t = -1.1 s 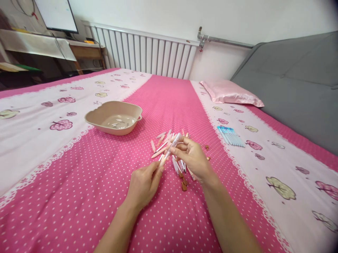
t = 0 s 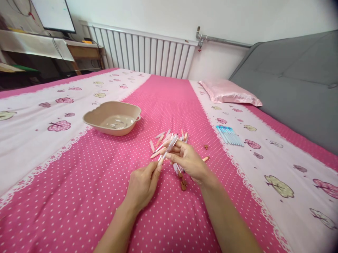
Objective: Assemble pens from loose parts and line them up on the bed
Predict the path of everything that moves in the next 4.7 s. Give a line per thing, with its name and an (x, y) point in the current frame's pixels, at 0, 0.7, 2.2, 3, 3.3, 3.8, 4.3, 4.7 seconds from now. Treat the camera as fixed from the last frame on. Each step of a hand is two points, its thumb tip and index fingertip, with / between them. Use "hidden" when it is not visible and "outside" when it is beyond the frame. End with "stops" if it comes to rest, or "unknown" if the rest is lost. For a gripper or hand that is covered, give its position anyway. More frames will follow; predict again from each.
pale lilac pen top: (172, 143) (183, 147) (182, 149) (182, 149) (182, 149) hidden hidden hidden
peach pen top with brown collar: (205, 160) hidden hidden (191, 145) (193, 143) (178, 141) (173, 145) (170, 147)
right hand: (165, 155)/(164, 147) (183, 151)/(183, 147) (199, 154)/(199, 159) (193, 147)/(194, 145) (194, 146)/(192, 145) (173, 148)/(173, 143) (167, 152)/(169, 148) (164, 155)/(165, 152)

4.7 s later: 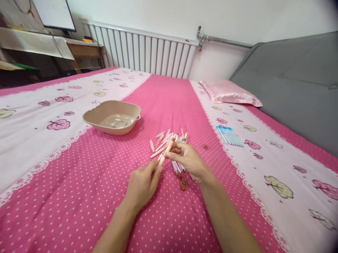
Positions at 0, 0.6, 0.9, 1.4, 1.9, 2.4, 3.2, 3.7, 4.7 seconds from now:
pale pink pen barrel with refill: (161, 162) (160, 163) (160, 163) (159, 168) (158, 176) (159, 177) (160, 180) stops
peach pen top with brown collar: (170, 147) (167, 149) (166, 149) (167, 150) (165, 150) (165, 150) (163, 152) stops
left hand: (160, 169)/(161, 165) (160, 168)/(161, 165) (160, 168)/(161, 167) (160, 168)/(163, 175) (162, 167)/(166, 174) (163, 168)/(163, 178) (162, 167)/(169, 176) (164, 169)/(166, 183) (163, 169)/(167, 180)
right hand: (164, 155)/(164, 152) (162, 157)/(162, 153) (161, 159)/(161, 155) (162, 159)/(160, 153) (162, 160)/(161, 155) (161, 161)/(161, 156) (163, 160)/(157, 149) (161, 162)/(159, 149) (162, 161)/(156, 148)

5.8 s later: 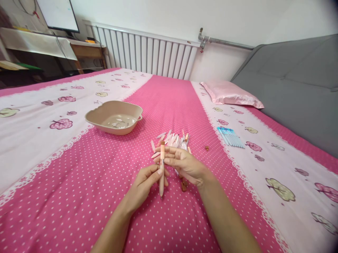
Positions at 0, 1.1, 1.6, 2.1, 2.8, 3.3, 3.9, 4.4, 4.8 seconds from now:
pale pink pen barrel with refill: (162, 181) (163, 180) (162, 182) (160, 182) (160, 180) (158, 178) (159, 173) stops
peach pen top with brown collar: (163, 153) (161, 153) (161, 154) (161, 154) (162, 154) (160, 153) (162, 159) (165, 163) (166, 163)
small brown pen topper: (207, 148) (207, 148) (207, 148) (207, 148) (207, 148) (207, 148) (205, 147) (194, 140) (183, 146)
left hand: (164, 169)/(169, 178) (165, 169)/(168, 179) (168, 172)/(159, 181) (168, 173)/(166, 174) (168, 171)/(164, 177) (166, 169)/(164, 172) (167, 174)/(166, 171) (167, 176)/(167, 171) (168, 175)/(168, 172)
right hand: (163, 161)/(157, 150) (162, 164)/(156, 153) (160, 166)/(158, 153) (160, 166)/(158, 153) (160, 164)/(159, 153) (169, 153)/(167, 144) (206, 150)/(203, 147) (193, 143)/(190, 136) (183, 148)/(180, 139)

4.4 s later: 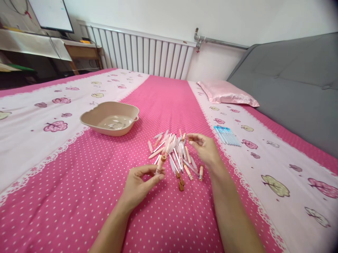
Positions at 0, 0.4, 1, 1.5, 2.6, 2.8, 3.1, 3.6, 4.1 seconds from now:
peach pen top with brown collar: (161, 164) (163, 164) (164, 165) (163, 165) (162, 163) (162, 163) (162, 163) (160, 159) (145, 150)
small brown pen topper: (190, 140) (178, 147) (169, 152) (166, 155) (164, 153) (164, 153) (164, 153) (162, 147) (141, 138)
left hand: (164, 176)/(164, 171) (164, 176)/(165, 172) (165, 176)/(166, 172) (165, 176)/(166, 173) (166, 177)/(165, 174) (166, 178)/(165, 175) (167, 179)/(166, 176) (166, 177)/(165, 174) (156, 164)/(158, 163)
right hand: (190, 143)/(186, 136) (178, 148)/(176, 140) (170, 154)/(169, 147) (167, 158)/(165, 151) (167, 157)/(165, 148) (168, 156)/(164, 148) (167, 156)/(164, 148) (167, 153)/(167, 140) (159, 174)/(158, 168)

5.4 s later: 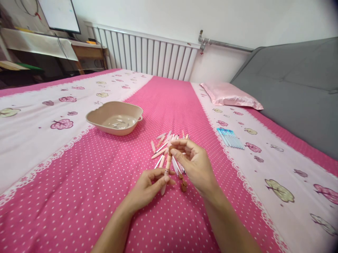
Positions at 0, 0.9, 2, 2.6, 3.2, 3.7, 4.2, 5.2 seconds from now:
pale pink pen barrel with refill: (165, 183) (164, 184) (149, 167) (152, 165) (219, 160) (255, 171) (248, 168) (246, 170)
peach pen top with brown collar: (168, 162) (169, 163) (140, 147) (144, 142) (221, 138) (251, 158) (245, 159) (243, 159)
small brown pen topper: (171, 149) (171, 150) (135, 135) (140, 130) (219, 121) (247, 148) (240, 152) (239, 151)
left hand: (171, 177)/(177, 174) (172, 178)/(174, 181) (151, 158)/(152, 156) (152, 159)/(148, 149) (150, 176)/(139, 163) (151, 178)/(141, 165) stops
right hand: (172, 150)/(171, 144) (172, 150)/(171, 143) (151, 174)/(153, 168) (150, 169)/(151, 166) (214, 157)/(213, 155) (254, 175)/(251, 169) (246, 171)/(250, 173) (245, 171)/(250, 167)

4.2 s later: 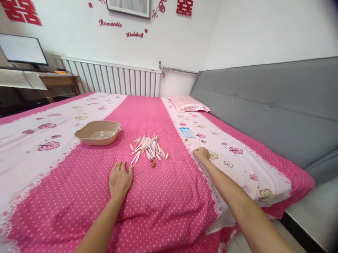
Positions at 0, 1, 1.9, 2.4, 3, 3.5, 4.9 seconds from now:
left hand: (131, 167)/(124, 162) (131, 166)/(125, 162) (133, 181)/(126, 171) (133, 182)/(126, 172) unknown
right hand: (194, 151)/(197, 152) (193, 151)/(197, 149) (209, 174)/(214, 168) stops

